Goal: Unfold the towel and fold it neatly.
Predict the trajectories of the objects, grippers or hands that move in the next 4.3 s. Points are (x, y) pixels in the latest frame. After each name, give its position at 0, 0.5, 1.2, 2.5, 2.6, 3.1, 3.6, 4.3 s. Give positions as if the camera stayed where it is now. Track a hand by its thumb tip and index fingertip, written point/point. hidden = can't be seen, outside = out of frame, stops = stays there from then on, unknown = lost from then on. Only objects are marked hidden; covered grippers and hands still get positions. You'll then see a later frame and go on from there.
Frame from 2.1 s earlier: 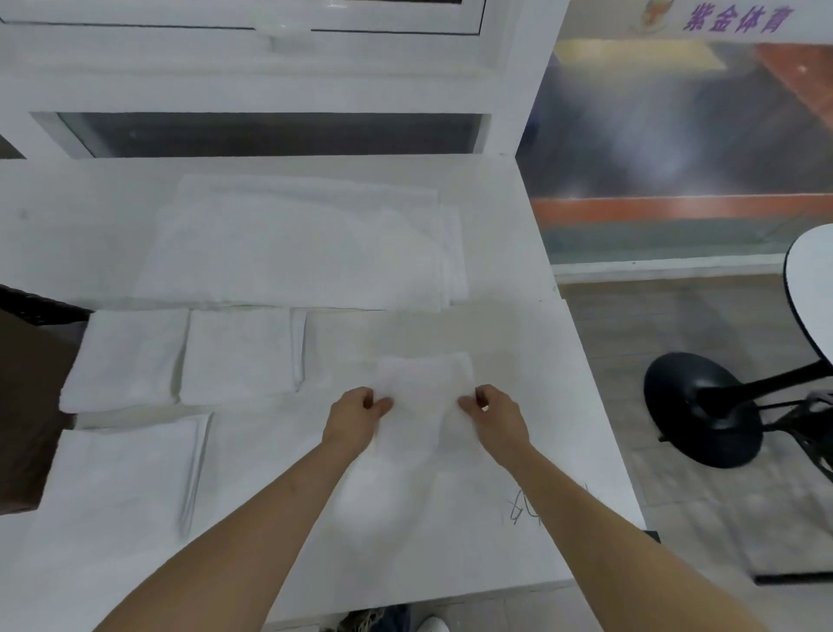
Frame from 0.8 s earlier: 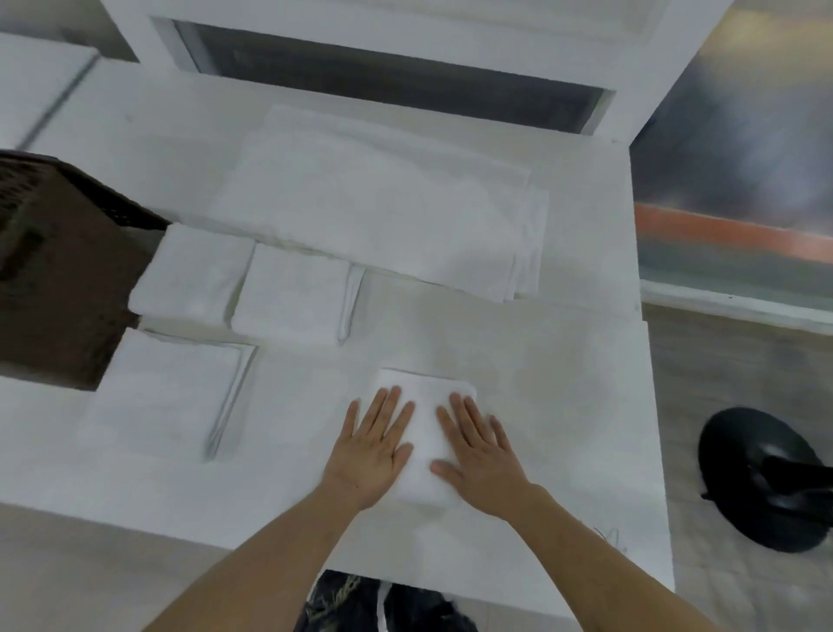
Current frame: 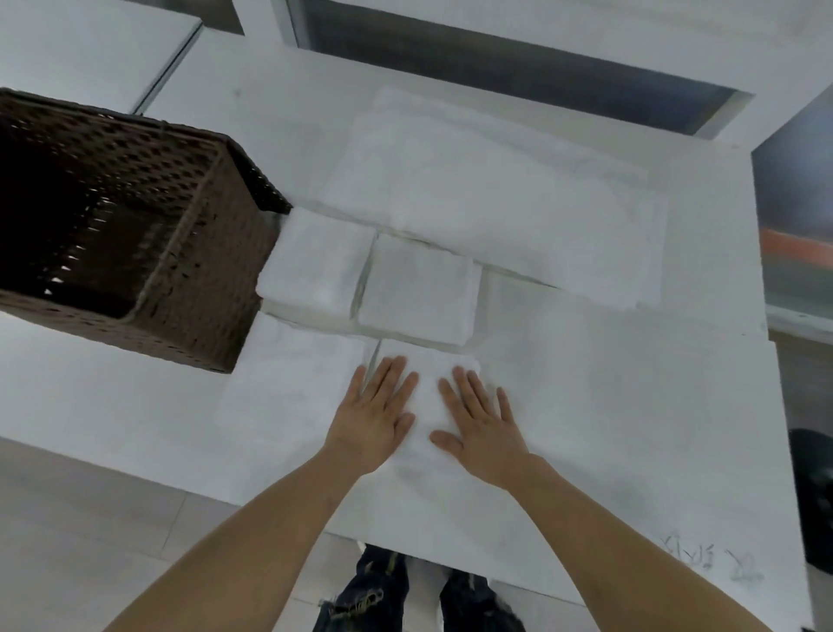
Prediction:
white towel: (424, 407) (421, 408) (477, 363) stops
white towel: (488, 202) (488, 202) (488, 202) (496, 186) (495, 175) (629, 129) (754, 94) outside
left hand: (407, 412)/(406, 373) (439, 382)/(438, 354) (600, 308)/(600, 295) (637, 194)/(647, 191) (671, 170)/(671, 168) outside outside unknown
right hand: (434, 430)/(447, 379) (515, 399)/(518, 379) (662, 331)/(658, 319) (689, 266)/(691, 248) (696, 236)/(705, 214) (779, 106)/(765, 113) outside unknown

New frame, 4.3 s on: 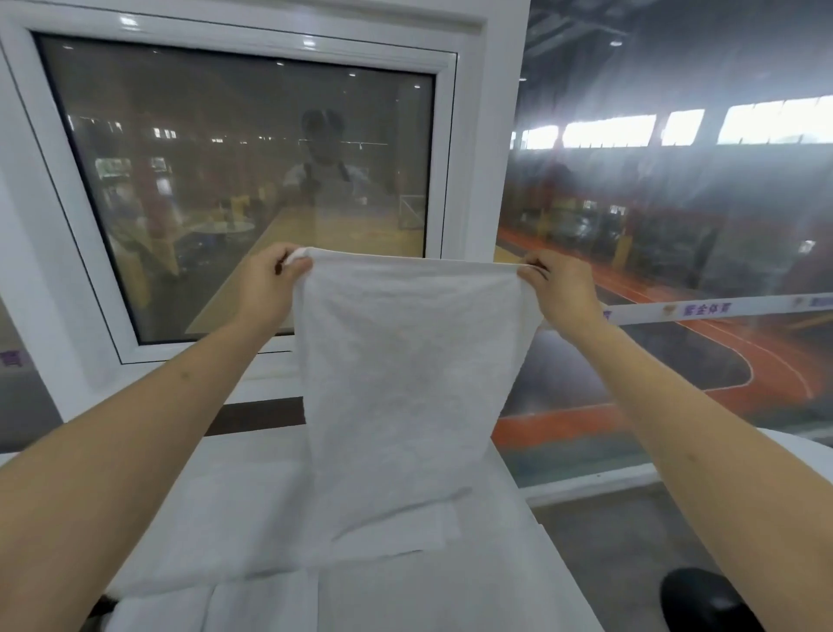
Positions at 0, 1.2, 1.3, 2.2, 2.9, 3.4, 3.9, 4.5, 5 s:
white towel: (406, 378) outside outside outside outside outside outside outside outside
left hand: (304, 260)/(309, 265) outside outside outside outside outside outside outside outside
right hand: (525, 269)/(520, 272) outside outside (550, 613)/(546, 619) (520, 592)/(519, 601) outside outside outside outside

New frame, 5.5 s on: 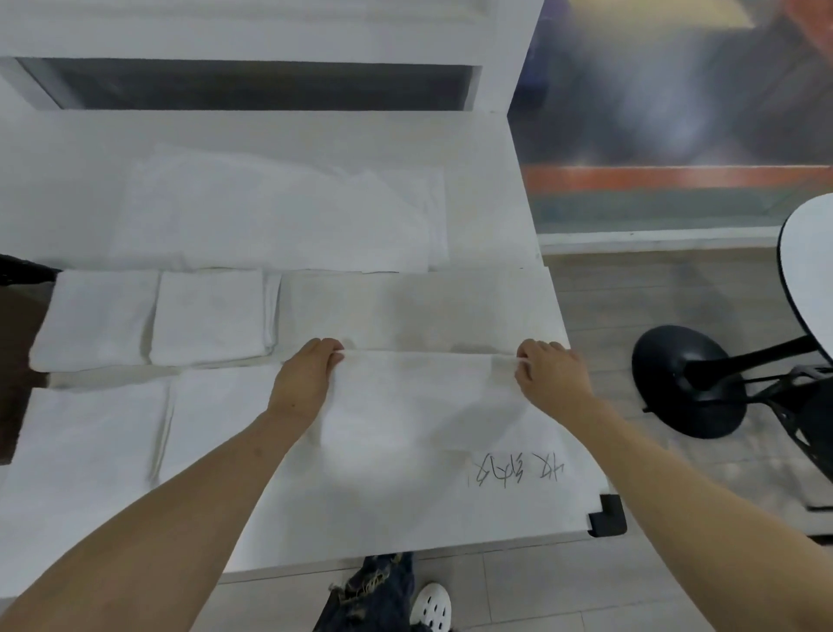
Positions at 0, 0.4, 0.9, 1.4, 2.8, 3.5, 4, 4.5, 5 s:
white towel: (429, 399) (428, 401) (428, 405) (433, 404) (432, 377) (434, 366) (435, 375) (435, 378) (401, 371)
left hand: (335, 352)/(337, 352) (381, 410)/(380, 390) (371, 375)/(363, 347) (393, 336)/(385, 340) (392, 414)/(393, 400) (394, 339)/(387, 325) (420, 373)/(412, 339) (410, 379)/(381, 360) (402, 356)/(380, 328)
right hand: (526, 367)/(528, 364) (453, 399)/(440, 366) (449, 413)/(455, 376) (455, 399)/(460, 365) (470, 397)/(470, 389) (466, 348)/(479, 334) (451, 375)/(456, 339) (463, 389)/(465, 358) (424, 400)/(422, 369)

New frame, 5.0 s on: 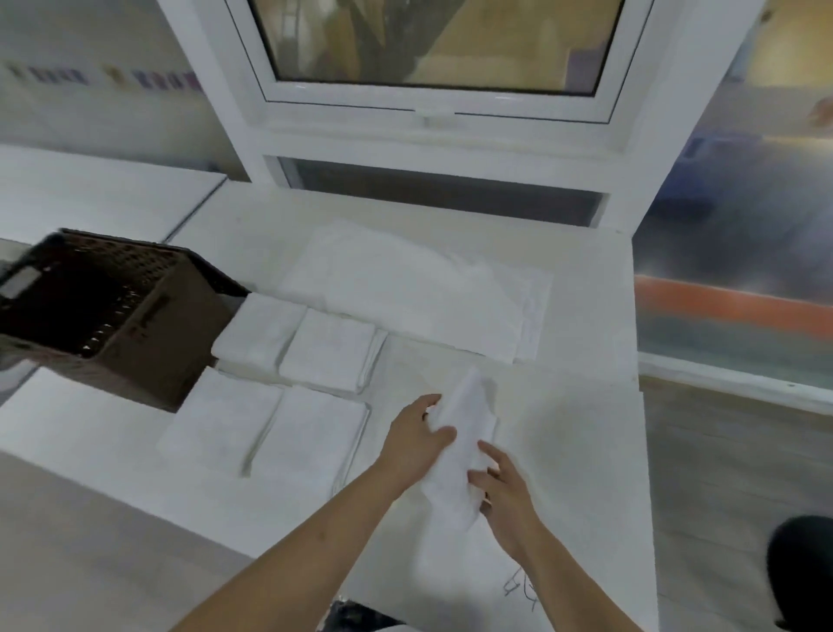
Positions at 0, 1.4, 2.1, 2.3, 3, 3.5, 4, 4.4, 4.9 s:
white towel: (458, 446) (215, 409) (216, 415) (208, 413) stops
white towel: (410, 291) (410, 291) (410, 291) (410, 291) (410, 291) (402, 284) (400, 272) (421, 256) (415, 222)
left hand: (455, 429)/(445, 399) (163, 410)/(162, 391) (207, 415)/(207, 388) (262, 395)/(268, 367) (481, 351)/(485, 344) (497, 349)/(497, 345) (486, 285)/(495, 284) (444, 167)/(458, 169) (387, 42)/(390, 30)
right hand: (468, 478)/(475, 450) (216, 422)/(231, 394) (240, 415)/(257, 392) (316, 406)/(331, 384) (510, 391)/(519, 373) (525, 392)/(536, 377) (519, 336)/(534, 318) (456, 251)/(478, 234) (506, 179)/(505, 187)

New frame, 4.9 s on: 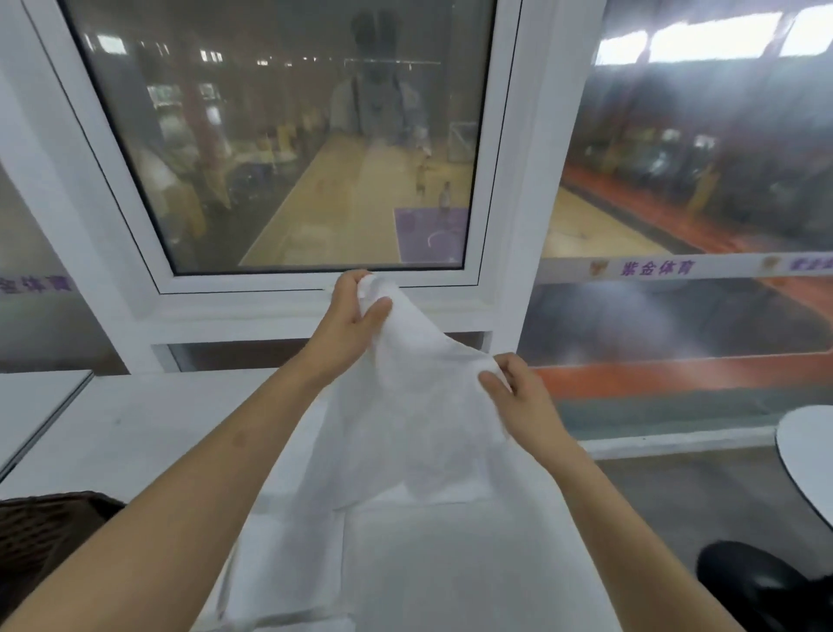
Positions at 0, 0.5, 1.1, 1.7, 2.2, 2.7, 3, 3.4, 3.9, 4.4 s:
white towel: (404, 410) (422, 376) (456, 341) outside outside outside outside outside outside outside
left hand: (382, 294)/(376, 282) (355, 232)/(344, 253) (357, 211)/(359, 228) outside outside outside (398, 614)/outside (395, 578)/(396, 594) (397, 588)/(396, 575) outside
right hand: (485, 372)/(486, 378) (542, 279)/(555, 296) (625, 216)/(618, 224) outside outside (608, 625)/outside (568, 572)/(566, 577) (541, 543)/(538, 548) (529, 565)/(520, 548) outside

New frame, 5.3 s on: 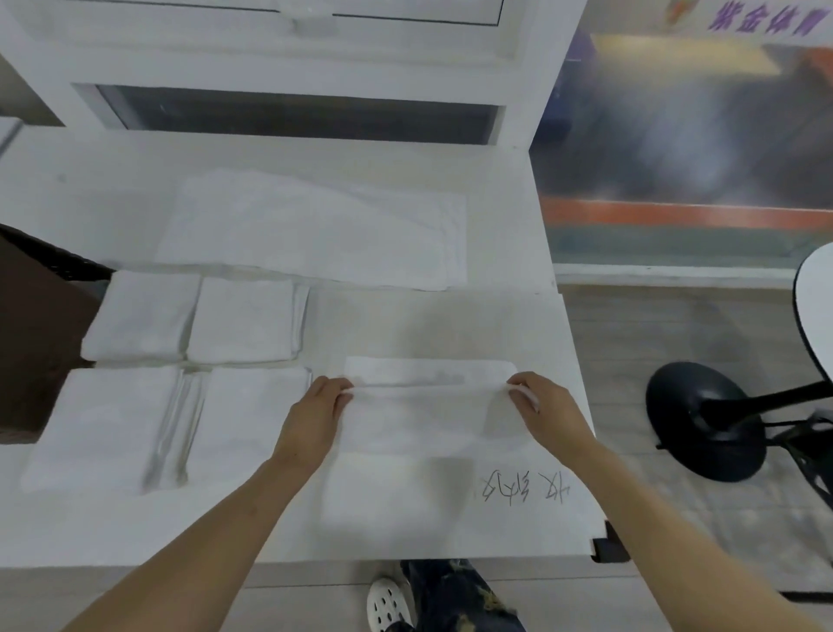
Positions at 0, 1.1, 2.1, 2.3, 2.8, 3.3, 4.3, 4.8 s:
white towel: (429, 407) (435, 412) (453, 347) (450, 298) (443, 408) (433, 388) (435, 401) (395, 368)
left hand: (344, 393)/(347, 390) (395, 400)/(389, 377) (442, 315)/(431, 306) (425, 287)/(420, 277) (408, 453)/(411, 441) (400, 385)/(392, 388) (410, 408)/(390, 382) (360, 375)/(346, 345)
right hand: (515, 392)/(510, 389) (468, 413)/(468, 385) (488, 304)/(479, 297) (499, 288)/(495, 269) (485, 447)/(482, 433) (470, 377)/(480, 390) (465, 404)/(470, 376) (419, 376)/(418, 352)

